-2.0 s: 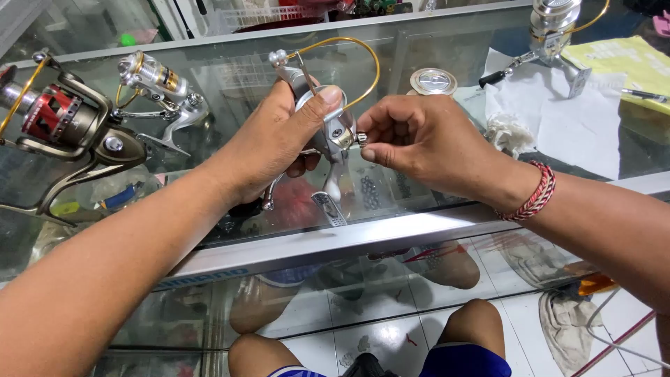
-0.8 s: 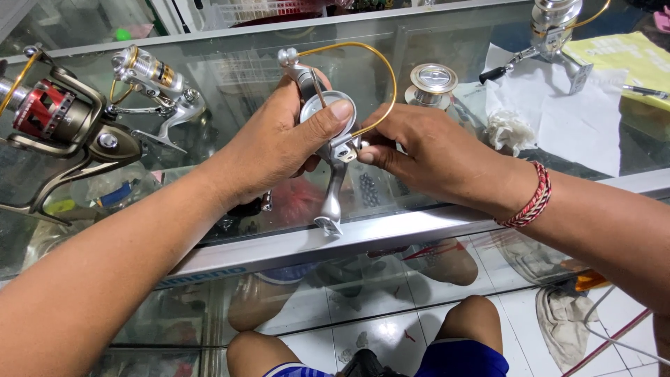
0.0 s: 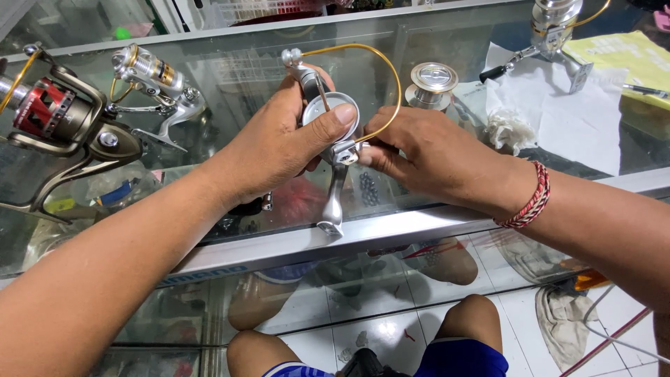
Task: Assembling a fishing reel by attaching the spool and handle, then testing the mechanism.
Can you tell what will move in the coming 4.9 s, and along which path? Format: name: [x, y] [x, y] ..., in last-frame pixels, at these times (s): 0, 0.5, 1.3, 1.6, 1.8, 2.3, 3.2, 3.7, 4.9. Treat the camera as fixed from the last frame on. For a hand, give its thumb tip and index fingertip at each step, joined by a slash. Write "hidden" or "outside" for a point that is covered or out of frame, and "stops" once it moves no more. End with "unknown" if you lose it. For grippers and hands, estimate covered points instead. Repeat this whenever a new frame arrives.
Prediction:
right hand: [360, 156]/[366, 149] [364, 177]/[361, 137] [359, 179]/[360, 143] [359, 170]/[357, 143] [362, 155]/[361, 150] [366, 165]/[372, 133] [364, 174]/[362, 145] [367, 170]/[369, 141] [379, 157]/[364, 144]

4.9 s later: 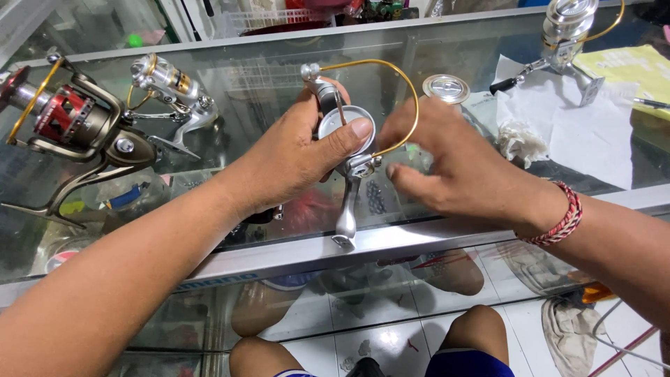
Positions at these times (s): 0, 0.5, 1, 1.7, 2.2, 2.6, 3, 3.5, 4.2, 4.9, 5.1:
right hand: [392, 167]/[377, 154] [384, 175]/[379, 148] [387, 179]/[375, 159] [403, 181]/[380, 178] [400, 172]/[379, 160] [400, 176]/[379, 173] [385, 173]/[380, 147] [383, 173]/[382, 147] [379, 174]/[382, 148] [375, 169]/[380, 113] [379, 173]/[378, 104]

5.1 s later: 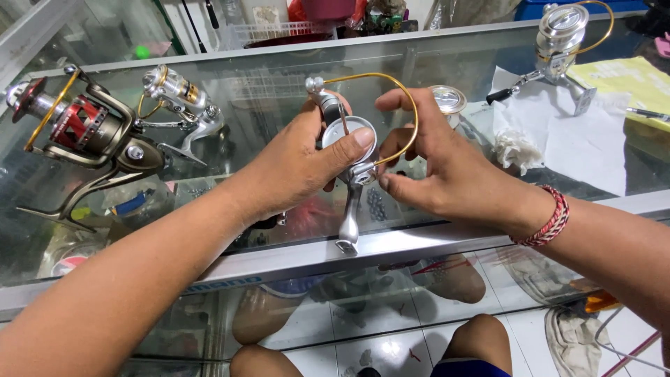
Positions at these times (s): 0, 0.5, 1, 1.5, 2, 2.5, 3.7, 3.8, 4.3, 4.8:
left hand: [367, 132]/[358, 133] [368, 132]/[356, 137] [368, 133]/[358, 139] [361, 126]/[345, 134] [361, 126]/[345, 120] [362, 127]/[356, 123] [365, 125]/[342, 148] [366, 125]/[345, 149] [366, 126]/[346, 147] [365, 125]/[348, 135]
right hand: [379, 179]/[377, 113] [379, 178]/[383, 95] [375, 176]/[383, 99] [379, 167]/[379, 152] [372, 173]/[374, 145] [373, 175]/[375, 154] [372, 170]/[377, 159] [370, 163]/[373, 165] [369, 169]/[375, 164] [371, 169]/[378, 174]

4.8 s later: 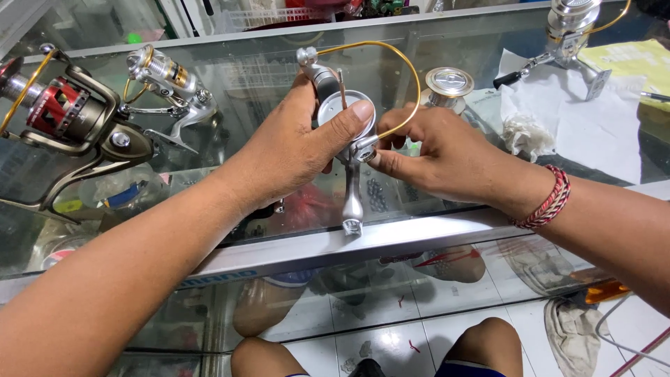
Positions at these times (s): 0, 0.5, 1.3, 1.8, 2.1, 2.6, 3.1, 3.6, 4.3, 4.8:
silver spinning reel body with gold bail: [349, 129] [348, 129] [348, 129] [348, 128] [348, 128] [355, 132] [357, 114] [357, 118] [366, 108] [346, 135]
left hand: [365, 106]/[347, 119] [368, 105]/[345, 129] [367, 107]/[347, 122] [367, 106]/[355, 112] [366, 107]/[351, 108] [352, 163]/[369, 92] [360, 175]/[366, 61] [385, 153]/[366, 78] [388, 155]/[389, 67] [350, 183]/[373, 119]
right hand: [372, 156]/[380, 162] [372, 143]/[380, 162] [369, 154]/[373, 160] [371, 155]/[367, 153] [369, 152]/[368, 157] [382, 148]/[398, 153] [379, 131]/[356, 142] [389, 139]/[393, 155] [396, 134]/[391, 147] [414, 162]/[405, 164]

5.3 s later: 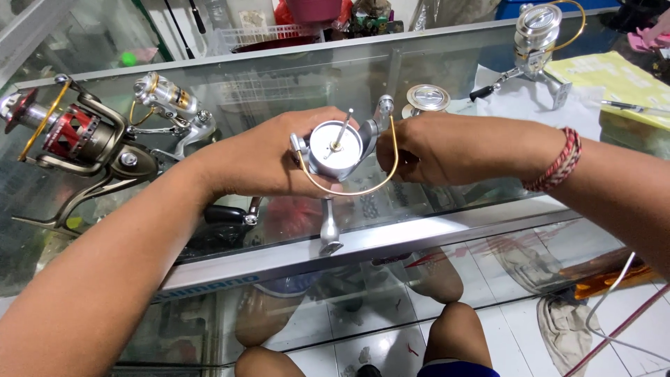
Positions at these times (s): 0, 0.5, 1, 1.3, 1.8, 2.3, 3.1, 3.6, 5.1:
silver spinning reel body with gold bail: [336, 153] [335, 152] [335, 151] [335, 152] [335, 152] [335, 152] [334, 153] [334, 153] [322, 141]
left hand: [341, 197]/[360, 147] [338, 195]/[361, 147] [338, 195]/[361, 145] [338, 196]/[361, 146] [338, 195]/[361, 147] [340, 195]/[361, 147] [338, 196]/[360, 147] [336, 196]/[361, 147] [330, 188]/[351, 127]
right hand: [400, 173]/[399, 182] [403, 176]/[388, 184] [407, 170]/[403, 171] [413, 165]/[400, 177] [404, 184]/[393, 181] [405, 182]/[385, 176] [394, 174]/[384, 175] [397, 177]/[395, 181] [390, 183]/[389, 182]

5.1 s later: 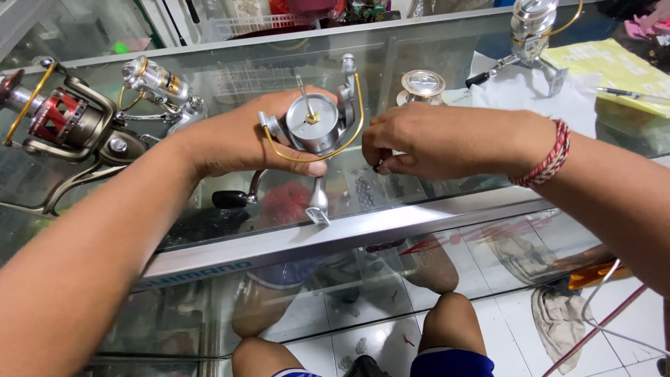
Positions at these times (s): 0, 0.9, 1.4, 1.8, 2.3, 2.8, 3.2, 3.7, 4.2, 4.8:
silver spinning reel body with gold bail: [313, 126] [306, 130] [305, 139] [304, 148] [305, 150] [309, 140] [314, 135] stops
left hand: [321, 173]/[342, 112] [279, 203]/[253, 217] [383, 208]/[389, 217] [398, 191]/[399, 206] [387, 206]/[401, 213] [410, 191]/[409, 205] [408, 189]/[406, 203] [393, 202]/[415, 200] [398, 194]/[409, 202] [405, 193]/[415, 206]
right hand: [383, 169]/[382, 168] [323, 118]/[324, 100] [338, 115]/[321, 109] [333, 130]/[324, 125] [335, 138]/[326, 128] [337, 123]/[335, 117] [339, 129]/[335, 115] stops

